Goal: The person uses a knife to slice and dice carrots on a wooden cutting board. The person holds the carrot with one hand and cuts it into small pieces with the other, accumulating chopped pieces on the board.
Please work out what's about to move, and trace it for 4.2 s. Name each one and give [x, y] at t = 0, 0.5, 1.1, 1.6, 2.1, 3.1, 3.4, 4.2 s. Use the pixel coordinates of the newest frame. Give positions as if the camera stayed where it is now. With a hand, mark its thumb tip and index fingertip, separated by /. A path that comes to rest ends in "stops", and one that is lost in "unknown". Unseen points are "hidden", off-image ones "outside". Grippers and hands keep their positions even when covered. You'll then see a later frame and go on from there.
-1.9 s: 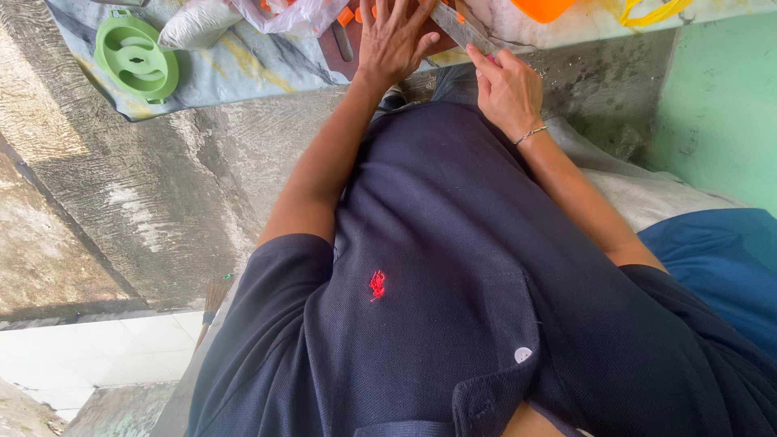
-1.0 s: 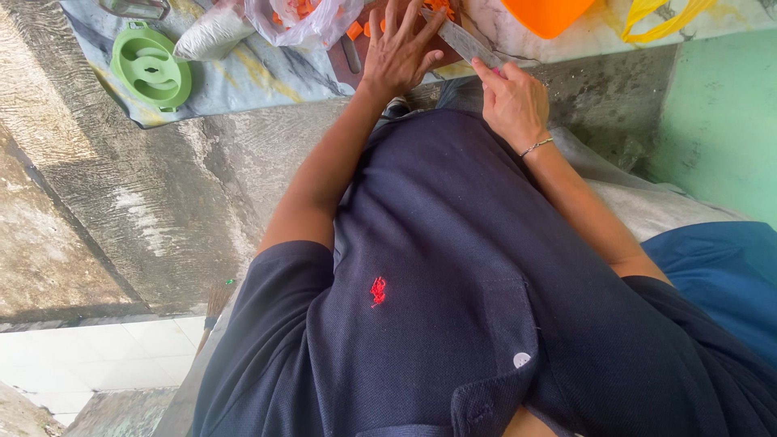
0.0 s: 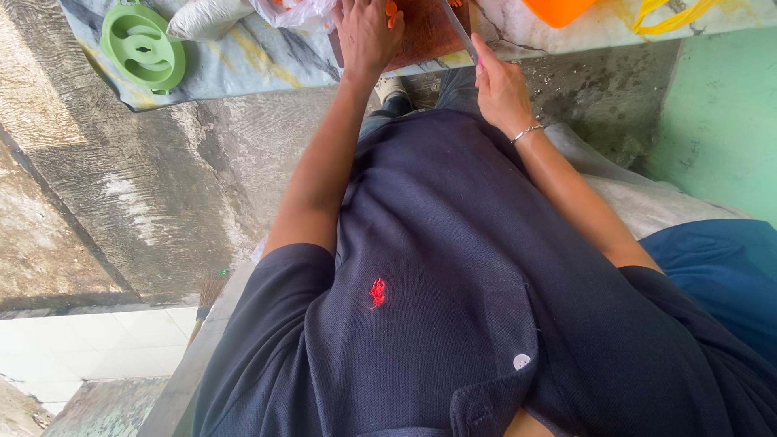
pink-handled kitchen knife: [465, 36] [463, 40] [463, 40] [456, 34] [463, 38] [450, 37] [445, 33] [448, 38]
short carrot chunk: [391, 10] [402, 14] [421, 8] [426, 7] [419, 19] [426, 11] [426, 13] hidden
left hand: [398, 11]/outside [408, 10]/outside [401, 20]/outside [422, 16]/[423, 7] [431, 21]/[421, 1] [417, 22]/[423, 15] stops
right hand: [479, 67]/[474, 33] [475, 69]/[473, 32] [471, 68]/[470, 32] [467, 65]/[462, 29] [470, 65]/[467, 29] [462, 70]/[458, 32] [458, 63]/[453, 26] [464, 72]/[461, 35]

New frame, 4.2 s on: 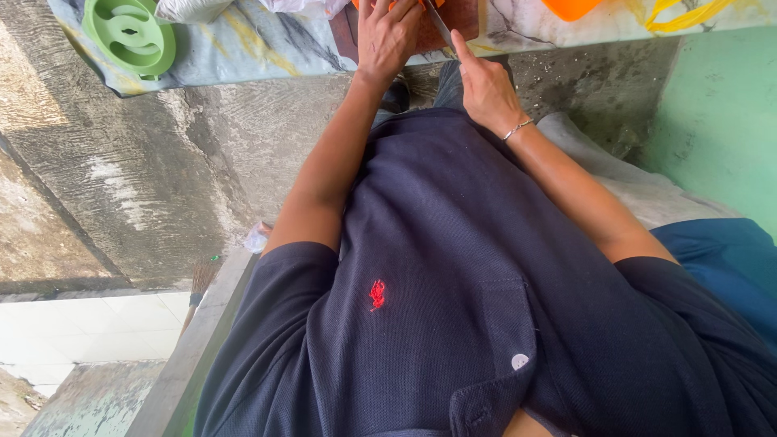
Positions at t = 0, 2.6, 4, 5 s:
pink-handled kitchen knife: [444, 32] [434, 23] [433, 16] [449, 16]
right hand: [460, 67]/[458, 29] [449, 56]/[440, 18] [465, 60]/[448, 16] [472, 45]/[457, 6]

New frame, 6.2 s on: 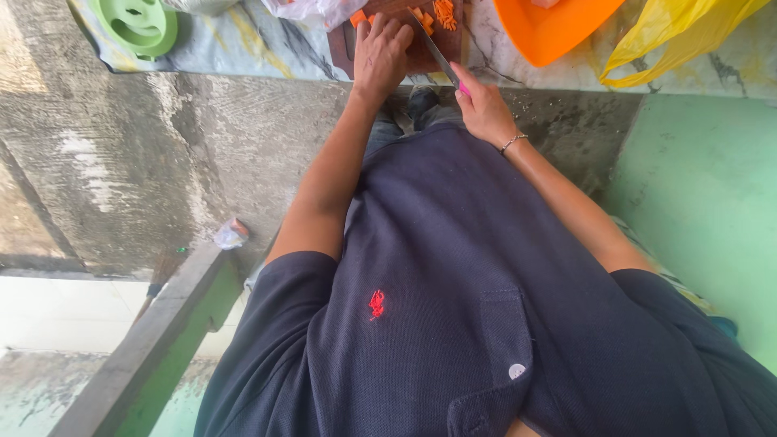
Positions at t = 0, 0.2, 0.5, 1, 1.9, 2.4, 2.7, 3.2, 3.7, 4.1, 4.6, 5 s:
bunch of flat carrot slices: [424, 21] [424, 21] [424, 21] [424, 21] [424, 21] [424, 21] [424, 21] [424, 21] [424, 21] [424, 21] [414, 36] [419, 24]
left hand: [400, 46]/[405, 41] [403, 47]/[402, 48] [398, 52]/[407, 46] [389, 47]/[399, 40] [388, 47]/[393, 36] [384, 43]/[393, 28] [384, 44]/[394, 26] [384, 42]/[404, 19] [384, 36]/[387, 37] [385, 34]/[390, 29] [387, 43]/[391, 37] [387, 50]/[397, 41]
right hand: [459, 93]/[454, 62] [453, 93]/[449, 60] [453, 94]/[449, 64] [456, 94]/[449, 66] [463, 92]/[455, 67] [463, 88]/[457, 62] [463, 85]/[452, 60] [466, 82]/[463, 54] [458, 80]/[454, 51] [449, 94]/[446, 66] [459, 104]/[453, 81] [444, 96]/[441, 69]

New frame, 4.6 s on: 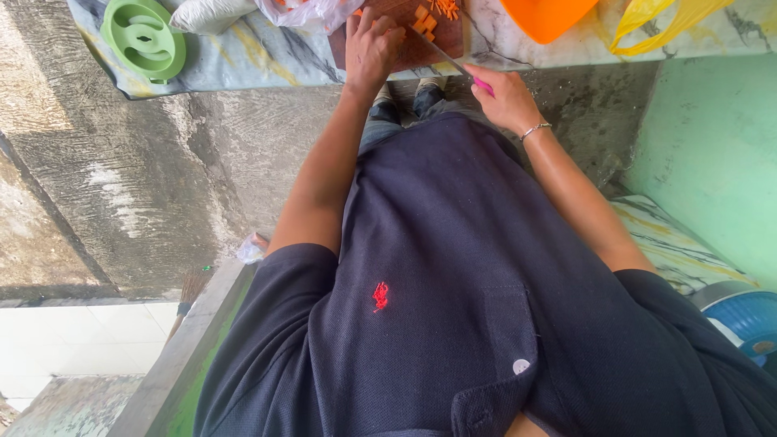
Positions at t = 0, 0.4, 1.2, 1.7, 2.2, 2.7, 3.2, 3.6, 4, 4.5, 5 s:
pink-handled kitchen knife: [453, 63] [445, 56] [437, 58] [436, 59] [434, 48] [425, 34] [423, 37] [421, 39] [428, 45] [451, 41] [471, 42]
left hand: [398, 35]/[401, 30] [398, 43]/[407, 33] [403, 29]/[402, 20] [403, 27]/[397, 39] [407, 11]/[404, 32] [406, 14]/[408, 26] [404, 16]/[406, 25] [403, 17]/[406, 26] [397, 23]/[396, 26] [403, 35]/[398, 30] [424, 24]/outside
right hand: [475, 89]/[468, 66] [460, 83]/[455, 55] [452, 84]/[448, 56] [449, 84]/[443, 56] [445, 72]/[441, 40] [441, 70]/[435, 30] [444, 78]/[434, 36] [438, 75]/[429, 34] [446, 79]/[435, 41] [462, 77]/[460, 37] [478, 80]/[493, 35]

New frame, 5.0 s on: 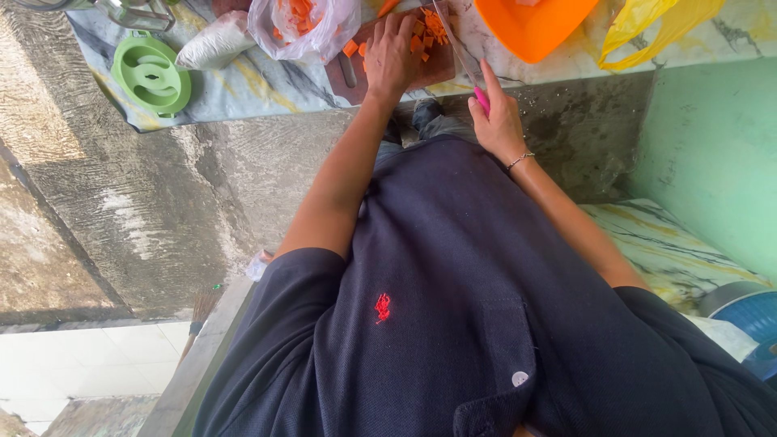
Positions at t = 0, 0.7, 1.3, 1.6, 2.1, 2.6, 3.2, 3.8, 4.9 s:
pink-handled kitchen knife: [464, 63] [470, 66] [469, 68] [472, 69] [466, 73] [446, 74] [445, 60] [440, 66] [440, 66]
bunch of flat carrot slices: [421, 39] [417, 38] [417, 45] [410, 40] [410, 48] [409, 56] hidden hidden hidden
left hand: [419, 46]/[412, 18] [413, 47]/[409, 26] [426, 62]/[415, 49] [401, 61]/[395, 48] [413, 45]/[409, 38] [413, 58]/[402, 50] [412, 54]/[407, 54] [409, 53]/[410, 47] [412, 51]/[413, 44]
right hand: [472, 99]/[485, 56] [476, 102]/[494, 58] [474, 102]/[490, 57] [475, 102]/[493, 57] [471, 104]/[487, 59] [459, 95]/[454, 64] [462, 89]/[452, 61] [455, 94]/[447, 63] [460, 99]/[450, 66]

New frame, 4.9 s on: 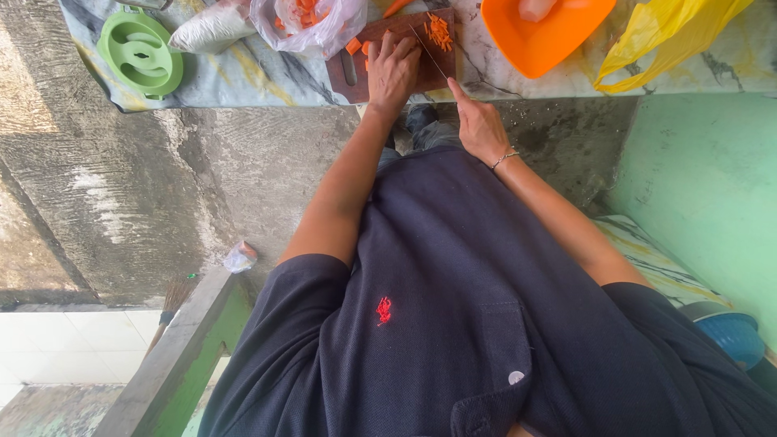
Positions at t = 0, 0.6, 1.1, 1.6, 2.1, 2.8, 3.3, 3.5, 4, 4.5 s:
pink-handled kitchen knife: [443, 74] [442, 58] [437, 67] [442, 62] [436, 61] [443, 68] [441, 62] [441, 64] [433, 56] [456, 60]
left hand: [415, 56]/[416, 50] [413, 57]/[416, 48] [415, 56]/[416, 50] [415, 57]/[417, 46] [414, 59]/[418, 46] [410, 66]/[419, 46] [410, 68]/[417, 45] [409, 68]/[417, 46] stops
right hand: [460, 108]/[452, 75] [454, 94]/[449, 59] [452, 101]/[446, 64] [454, 97]/[450, 60] [451, 96]/[445, 59] [456, 97]/[449, 66] [457, 97]/[450, 61] [456, 94]/[451, 60] [444, 82]/[440, 46] [467, 91]/[461, 59]

